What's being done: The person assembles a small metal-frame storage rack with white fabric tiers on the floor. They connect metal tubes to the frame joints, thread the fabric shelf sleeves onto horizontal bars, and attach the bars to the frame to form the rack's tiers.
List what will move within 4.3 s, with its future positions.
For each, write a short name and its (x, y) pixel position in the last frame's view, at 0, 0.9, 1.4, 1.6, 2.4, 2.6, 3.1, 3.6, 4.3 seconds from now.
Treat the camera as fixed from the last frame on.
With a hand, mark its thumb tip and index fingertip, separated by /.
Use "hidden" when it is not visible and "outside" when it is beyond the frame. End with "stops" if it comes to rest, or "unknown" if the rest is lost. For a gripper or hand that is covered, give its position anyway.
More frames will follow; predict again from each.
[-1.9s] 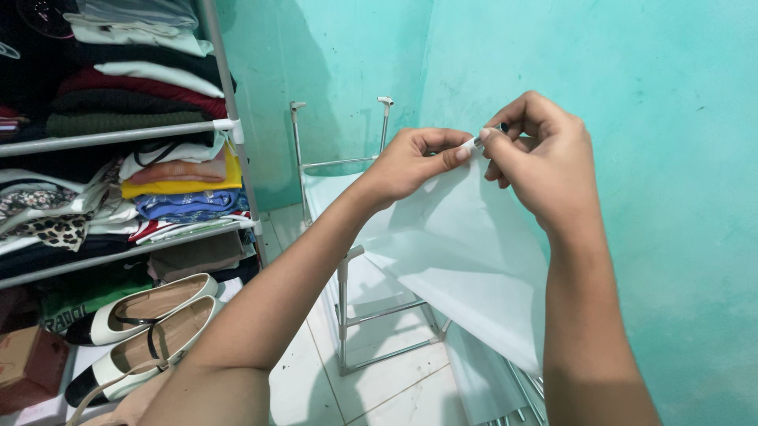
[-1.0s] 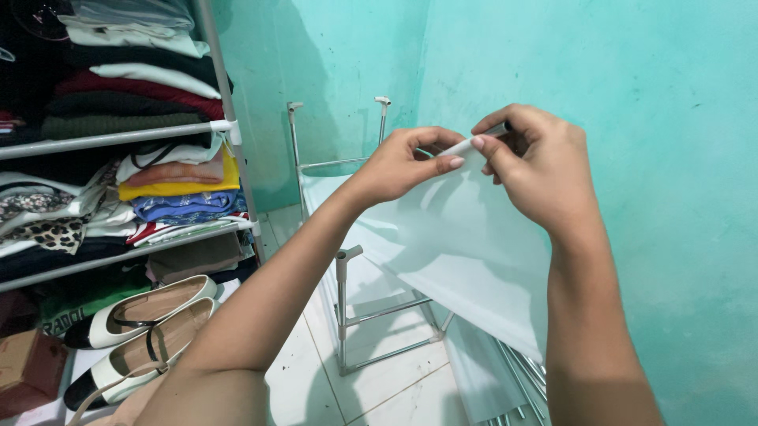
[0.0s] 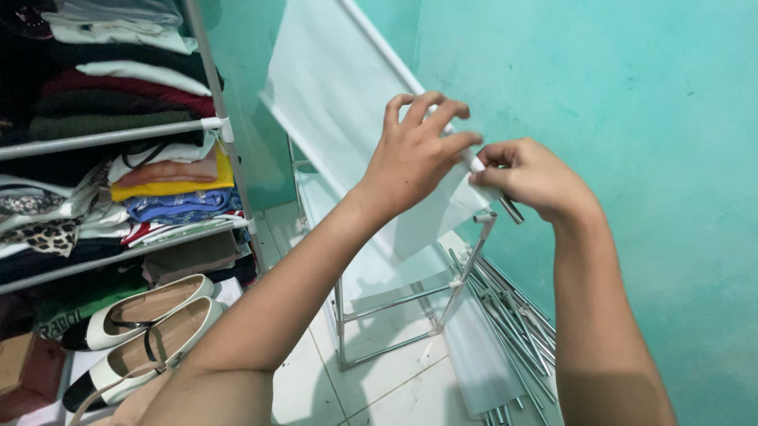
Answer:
white fabric shelf panel with metal rod: (355, 118) (470, 113) (463, 122) (458, 126) (439, 154) (438, 154) (438, 172) (422, 174) (421, 173)
small metal rack frame with white fabric tiers: (370, 263) (370, 263) (386, 236) (386, 238) (364, 249) (364, 250) (362, 251) (354, 259) (351, 258)
left hand: (455, 157)/(476, 140) (492, 233)/(464, 202) (498, 242)/(477, 227) (471, 237)/(471, 240) (433, 239)/(442, 249) (433, 240)/(442, 247) (433, 240)/(444, 247) (423, 243)/(436, 254) (419, 242)/(440, 260)
right hand: (476, 179)/(480, 179) (505, 160)/(495, 152) (496, 169)/(484, 163) (471, 182)/(462, 176) (453, 205)/(451, 203) (453, 204)/(449, 202) (451, 207)/(459, 220) (442, 205)/(438, 222) (442, 198)/(438, 214)

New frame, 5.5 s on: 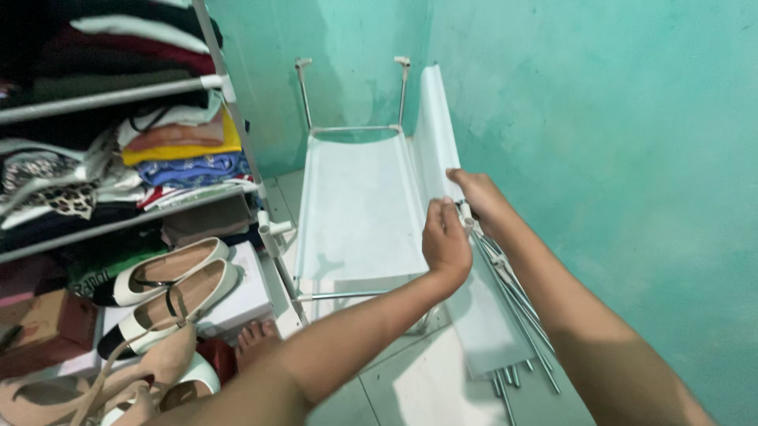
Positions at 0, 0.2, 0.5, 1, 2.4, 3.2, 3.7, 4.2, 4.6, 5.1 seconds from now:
white fabric shelf panel with metal rod: (436, 140) (439, 135) (436, 143) (437, 145) (435, 125) (431, 142) (438, 145) (432, 125) stops
small metal rack frame with white fabric tiers: (361, 213) (361, 210) (371, 217) (369, 213) (361, 211) (350, 214) (343, 203) (343, 188) (401, 202) (415, 223)
left hand: (447, 201)/(455, 212) (439, 188)/(436, 195) (402, 125)/(397, 130) (414, 147)/(406, 154) (440, 161)/(419, 153) (439, 163)/(426, 174) (441, 176)/(429, 163) (424, 162)/(424, 142) (361, 142)/(394, 109) (311, 107)/(343, 93)
right hand: (452, 171)/(446, 189) (451, 171)/(449, 193) (450, 178)/(458, 202) (452, 188)/(455, 202) (446, 163)/(447, 171) (441, 154)/(437, 184) (412, 221)/(405, 228) (398, 217)/(399, 205) (397, 201)/(398, 179) (364, 210)/(370, 200)

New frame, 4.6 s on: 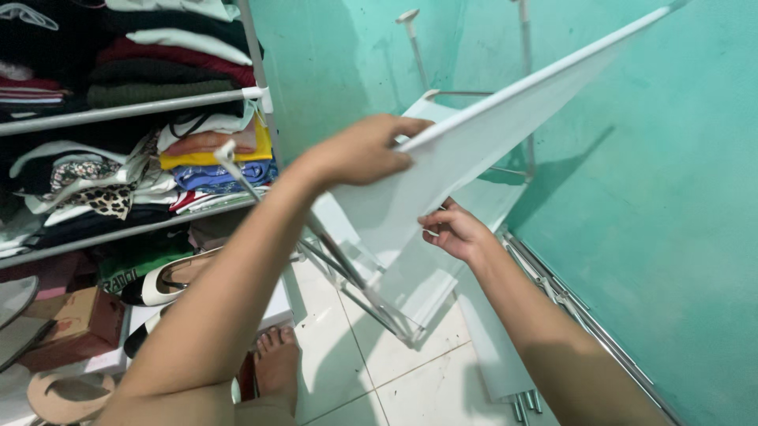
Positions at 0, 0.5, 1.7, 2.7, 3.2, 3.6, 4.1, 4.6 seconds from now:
white fabric shelf panel with metal rod: (474, 148) (481, 146) (458, 144) (500, 149) (436, 194) (443, 224) stops
small metal rack frame with white fabric tiers: (432, 219) (449, 243) (450, 251) (459, 230) (425, 243) (423, 266) (435, 274) (435, 274)
left hand: (405, 162)/(438, 131) (362, 129)/(393, 116) (363, 105)/(384, 88) (361, 109)/(382, 97) (335, 122)/(351, 118) (359, 146)/(378, 134) (369, 155)/(382, 141) (435, 191)/(446, 153)
right hand: (428, 218)/(428, 195) (396, 226)/(402, 216) (411, 225)/(422, 220) (408, 208)/(407, 206) (377, 243)/(369, 230) (463, 342)/(438, 336) (652, 242)/(670, 214) (591, 229)/(597, 238)

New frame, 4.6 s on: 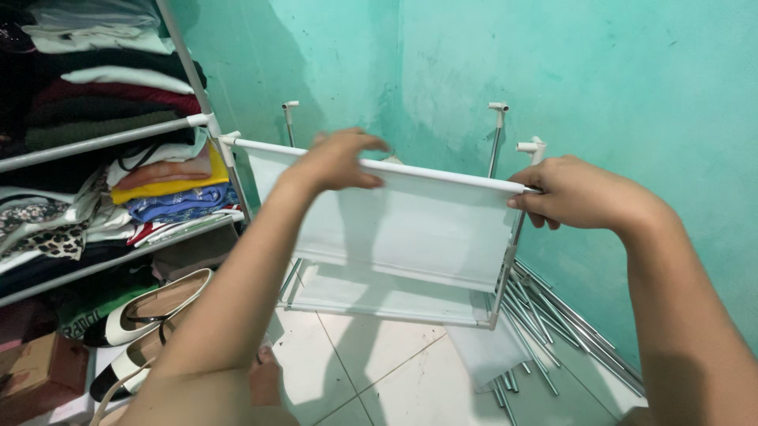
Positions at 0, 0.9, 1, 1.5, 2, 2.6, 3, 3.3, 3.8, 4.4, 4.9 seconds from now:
white fabric shelf panel with metal rod: (385, 219) (361, 233) (362, 238) (361, 249) (358, 236) stops
left hand: (376, 187)/(383, 152) (506, 217)/(526, 204) (504, 220)/(525, 209) (517, 218)/(507, 205) (515, 212)/(501, 204) (511, 206)/(496, 200) (511, 208)/(499, 202) (509, 211)/(497, 205) (508, 209)/(496, 203) (508, 209)/(496, 204) (507, 203)/(500, 197)
right hand: (507, 201)/(516, 210) (549, 160)/(543, 160) (536, 175)/(528, 171) (527, 189)/(522, 201) (526, 185)/(537, 195) (533, 185)/(545, 197) (534, 183)/(542, 196) (533, 184)/(543, 198) (530, 187)/(540, 199) stops

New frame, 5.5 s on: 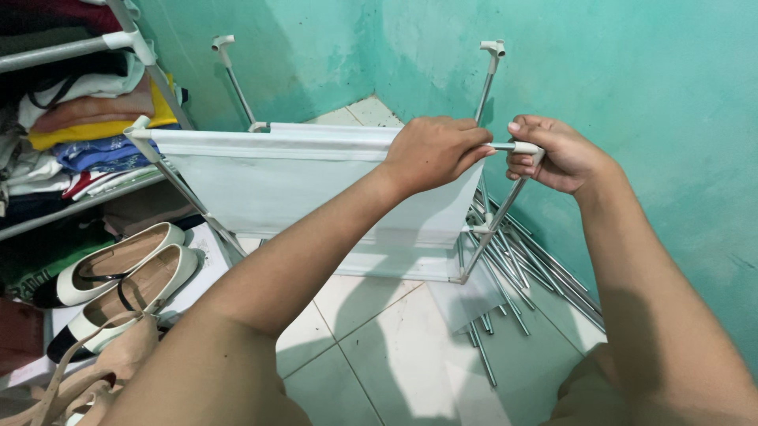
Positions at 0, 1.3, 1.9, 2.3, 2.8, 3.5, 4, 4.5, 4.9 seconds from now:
left hand: (492, 152)/(481, 145) (499, 154)/(481, 153) (463, 152)/(445, 153) (462, 155)/(442, 156) (463, 154)/(446, 155) (449, 154)/(424, 156) (445, 158)/(420, 157) (487, 260)/(500, 255) (449, 234)/(449, 232)
right hand: (511, 125)/(523, 141) (521, 116)/(512, 143) (533, 81)/(505, 116) (514, 87)/(489, 122) (514, 89)/(488, 119) (528, 77)/(499, 107) (522, 80)/(493, 114) (544, 152)/(530, 160) (515, 193)/(506, 203)

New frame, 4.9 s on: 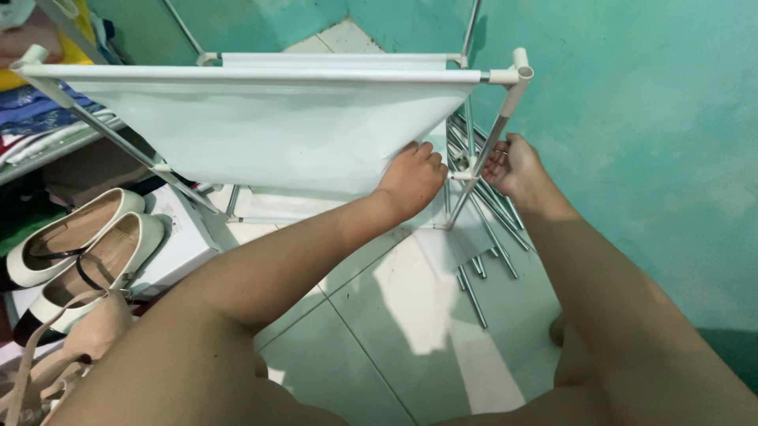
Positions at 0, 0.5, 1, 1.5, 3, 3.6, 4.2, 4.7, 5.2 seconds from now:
white fabric shelf panel with metal rod: (272, 128) (274, 130) (274, 126) (273, 127) (237, 90) (184, 30) (252, 68) (206, 40) (189, 44)
small metal rack frame with white fabric tiers: (326, 160) (324, 161) (322, 158) (323, 158) (327, 156) (342, 168) (413, 188) (464, 173) (383, 132)
left hand: (431, 180)/(431, 178) (427, 181)/(427, 181) (428, 177)/(428, 177) (430, 178)/(428, 176) outside unknown
right hand: (506, 126)/(495, 140) (485, 127)/(466, 137) (475, 129)/(463, 136) (478, 129)/(466, 133) (481, 13)/(452, 26) outside/(528, 12) outside outside outside

